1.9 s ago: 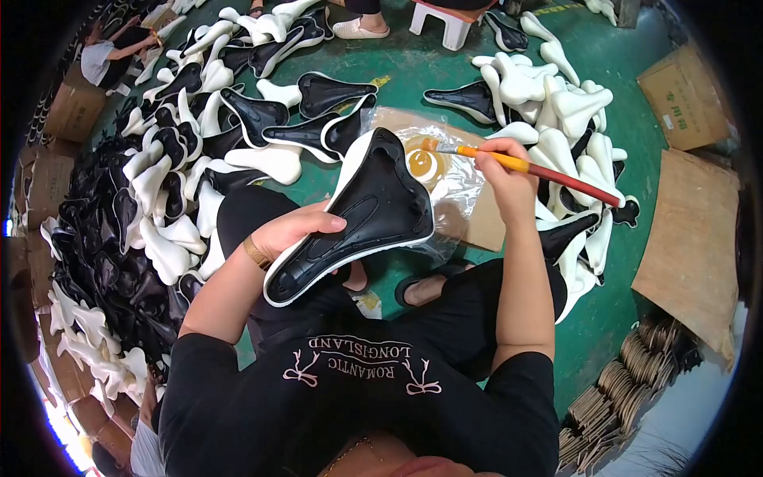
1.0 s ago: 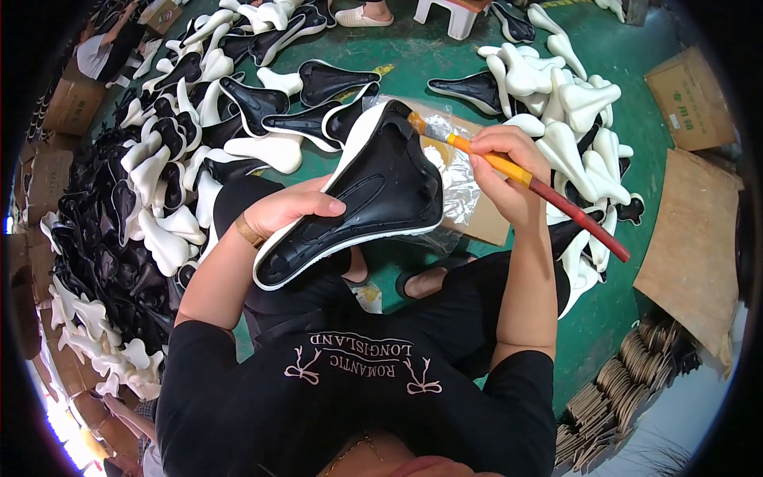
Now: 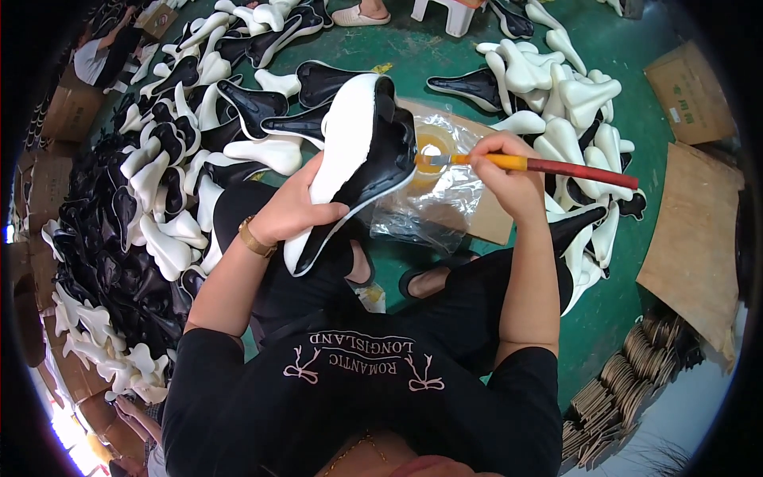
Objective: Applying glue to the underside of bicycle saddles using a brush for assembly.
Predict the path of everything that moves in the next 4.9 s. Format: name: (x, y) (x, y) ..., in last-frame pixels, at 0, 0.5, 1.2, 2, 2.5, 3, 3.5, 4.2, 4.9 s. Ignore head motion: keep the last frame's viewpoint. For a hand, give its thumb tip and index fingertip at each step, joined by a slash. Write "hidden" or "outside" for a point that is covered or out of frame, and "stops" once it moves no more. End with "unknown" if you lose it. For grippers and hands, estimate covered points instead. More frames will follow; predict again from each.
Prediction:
glue brush with red and yellow handle: (527, 165) (526, 151) (504, 186) (523, 157) (528, 162) (538, 149) (542, 153) (519, 145) (521, 201)
white foam saddle with black underside: (360, 161) (371, 146) (389, 128) (303, 103) (310, 175) (346, 214) (337, 203) (360, 174) (365, 149)
left hand: (344, 213)/(348, 150) (361, 201)/(355, 138) (383, 134)/(384, 109) (357, 153)/(343, 120) (372, 192)/(376, 164) (380, 178)/(401, 148) (381, 153)/(399, 127) (383, 140)/(393, 108) (373, 110)/(385, 82)
right hand: (476, 161)/(475, 154) (480, 144)/(482, 141) (445, 179)/(447, 172) (477, 148)/(482, 146) (476, 147)/(480, 141) (488, 142)/(486, 143) (492, 139)/(492, 136) (471, 142)/(473, 140) (462, 204)/(465, 200)

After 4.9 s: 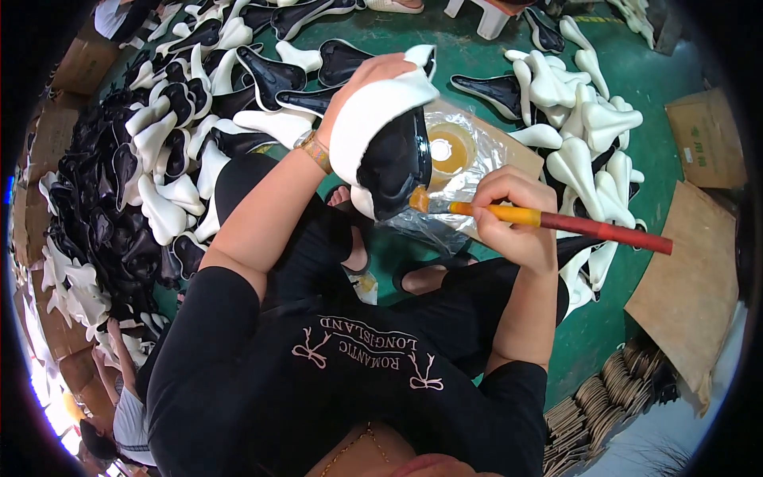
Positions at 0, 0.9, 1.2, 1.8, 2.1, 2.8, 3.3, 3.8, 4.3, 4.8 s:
glue brush with red and yellow handle: (539, 218) (594, 190) (531, 201) (658, 287) (667, 257) (610, 177) (608, 187) (548, 179) (546, 169) (541, 182)
white foam saddle with black underside: (384, 137) (403, 90) (436, 125) (496, 83) (591, 150) stops
white foam saddle with black underside: (308, 101) (308, 101) (308, 101) (308, 101) (308, 101) (333, 115) (259, 95) (242, 105) (364, 197) (369, 184)
left hand: (401, 99)/(419, 73) (344, 97)/(347, 56) (378, 119)/(392, 83) (456, 119)/(447, 85) (447, 78)/(442, 44) (305, 111)/(308, 101) (253, 147)/(240, 127) (213, 120)/(281, 116) (343, 191)/(361, 218) (348, 178)/(370, 198)
right hand: (480, 211)/(484, 207) (579, 173)/(584, 165) (494, 167)/(501, 161) (659, 236)/(662, 236) (673, 262)/(674, 255) (600, 161)/(600, 159) (597, 166)/(597, 162) (507, 163)/(513, 157) (501, 151)/(504, 147) (492, 171)/(496, 165)

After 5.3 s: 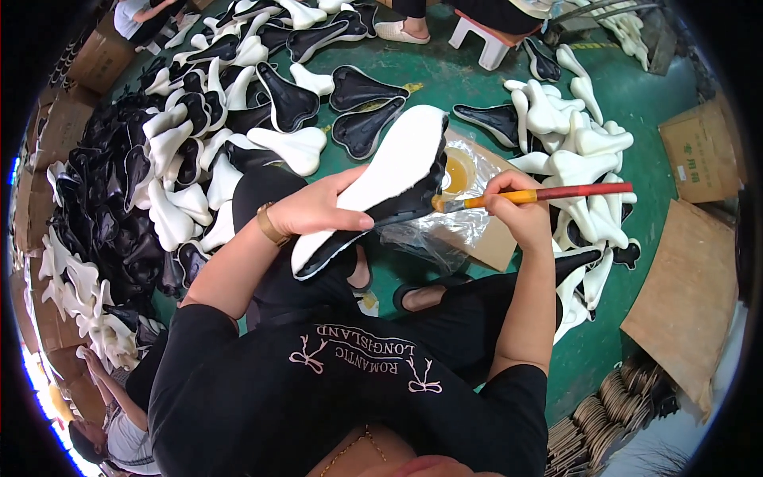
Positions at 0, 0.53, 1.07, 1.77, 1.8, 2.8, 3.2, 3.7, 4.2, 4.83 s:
glue brush with red and yellow handle: (533, 196) (502, 182) (527, 203) (511, 217) (509, 211) (547, 200) (543, 192) (548, 189) (550, 183) (533, 222)
white foam saddle with black underside: (384, 179) (394, 154) (407, 147) (420, 120) (422, 119) (330, 172) (347, 216) (370, 215) (384, 202) (388, 182)
left hand: (372, 226)/(387, 174) (388, 211)/(380, 141) (409, 199)/(397, 136) (408, 139)/(405, 120) (418, 141)/(408, 120) (368, 207)/(383, 182) (391, 187)/(407, 160) (406, 187)/(421, 160) (414, 179)/(424, 147) (408, 151)/(419, 126)
right hand: (489, 199)/(490, 196) (472, 183)/(475, 178) (479, 189)/(482, 186) (456, 220)/(459, 215) (470, 211)/(473, 206) (511, 179)/(515, 172) (501, 173)/(503, 174) (501, 170)/(502, 169) (507, 171)/(508, 170) (477, 224)/(481, 219)

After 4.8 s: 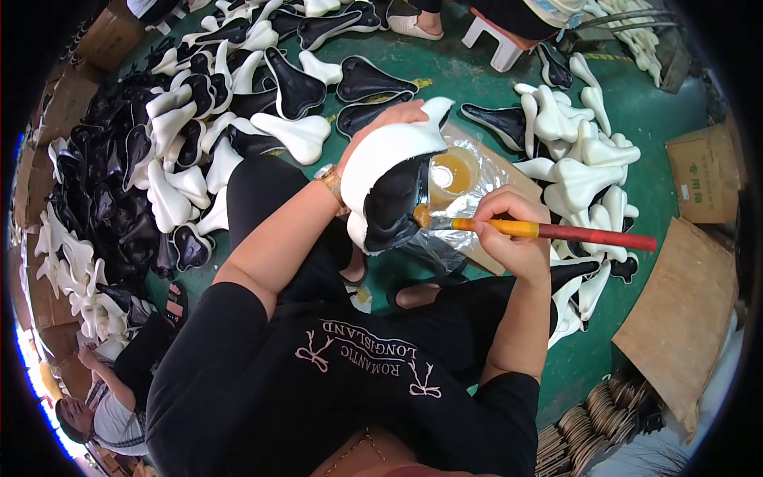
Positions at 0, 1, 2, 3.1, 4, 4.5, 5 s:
glue brush with red and yellow handle: (536, 230) (580, 220) (570, 227) (651, 330) (596, 156) (560, 122) (586, 157)
white foam saddle with black underside: (391, 176) (374, 118) (425, 137) (610, 131) hidden hidden hidden
white foam saddle with black underside: (216, 215) (216, 215) (216, 215) (216, 215) (216, 215) (225, 211) (239, 219)
left hand: (414, 147)/(428, 121) (367, 114)/(359, 68) (370, 139)/(385, 104) (561, 162)/(578, 116) (252, 218)/(228, 228) (246, 234)/(227, 222) (285, 231)/(274, 234)
right hand: (479, 227)/(484, 222) (555, 197)/(559, 192) (534, 197)/(540, 189) (658, 293)/(662, 294) (604, 152)/(601, 151) (580, 119)/(571, 133) (622, 168)/(617, 172)

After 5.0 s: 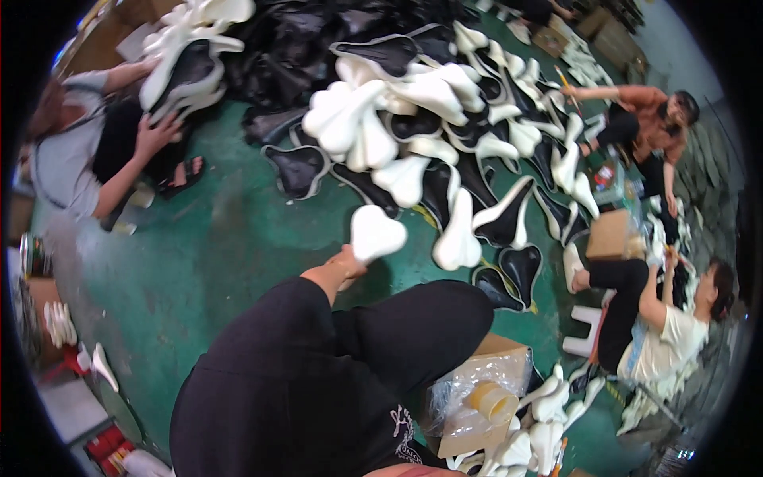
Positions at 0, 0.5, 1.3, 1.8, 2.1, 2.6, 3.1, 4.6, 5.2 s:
glue brush with red and yellow handle: (549, 468) outside (510, 461) (517, 464) (512, 470) (509, 470) (512, 470) (517, 458) (518, 469)
white foam saddle with black underside: (373, 235) (412, 226) (510, 447) (508, 450) (515, 455) (524, 458) (526, 456) (538, 441) (540, 441)
left hand: (369, 270)/(356, 253) (387, 225)/(402, 233) (486, 378)/(462, 393) (479, 389)/(457, 400) (485, 401)/(467, 402) (494, 412)/(494, 395) (495, 405)/(494, 393) (483, 409)/(524, 379) (486, 412)/(527, 384)
right hand: outside outside (511, 441)/(514, 439) (516, 440)/(518, 438) (510, 444)/(513, 444) (503, 450)/(507, 448) (512, 446)/(516, 446) (515, 435)/(516, 434) (519, 445)/(520, 444)

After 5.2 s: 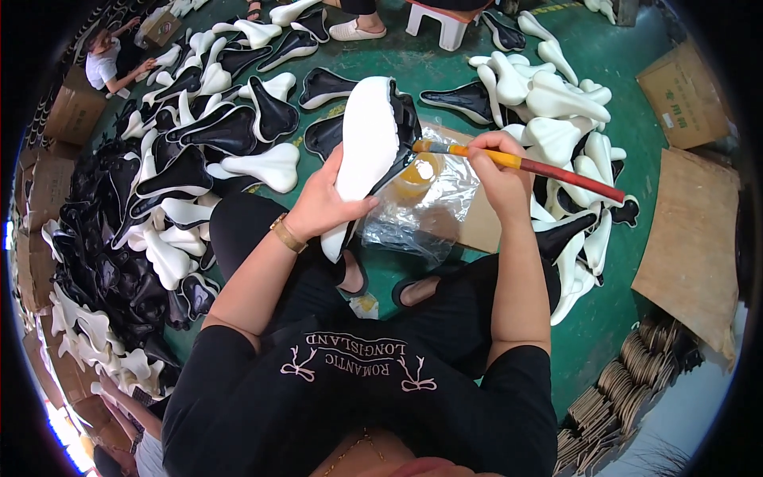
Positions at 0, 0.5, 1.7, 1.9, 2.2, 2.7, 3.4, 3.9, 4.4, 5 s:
glue brush with red and yellow handle: (520, 162) (472, 211) (482, 157) (519, 161) (526, 155) (521, 162) (525, 157) (514, 193) (478, 200) (566, 175)
white foam saddle with black underside: (370, 153) (375, 131) (295, 191) (311, 200) (328, 218) (345, 216) (355, 185) (364, 177) (348, 146) (365, 107)
left hand: (375, 203)/(358, 137) (368, 135)/(371, 114) (355, 173)/(358, 138) (357, 176)/(366, 146) (368, 183)/(383, 153) (377, 188)/(393, 150) (373, 156)/(382, 124) (386, 143)/(396, 114) (361, 109)/(350, 76) (314, 135)/(312, 97)
right hand: (469, 153)/(469, 151) (420, 208)/(420, 203) (446, 155)/(449, 153) (472, 146)/(472, 143) (472, 149)/(472, 151) (462, 170)/(462, 167) (481, 151)/(481, 151) (462, 199)/(464, 195) (439, 211)/(442, 204) (550, 159)/(550, 152)

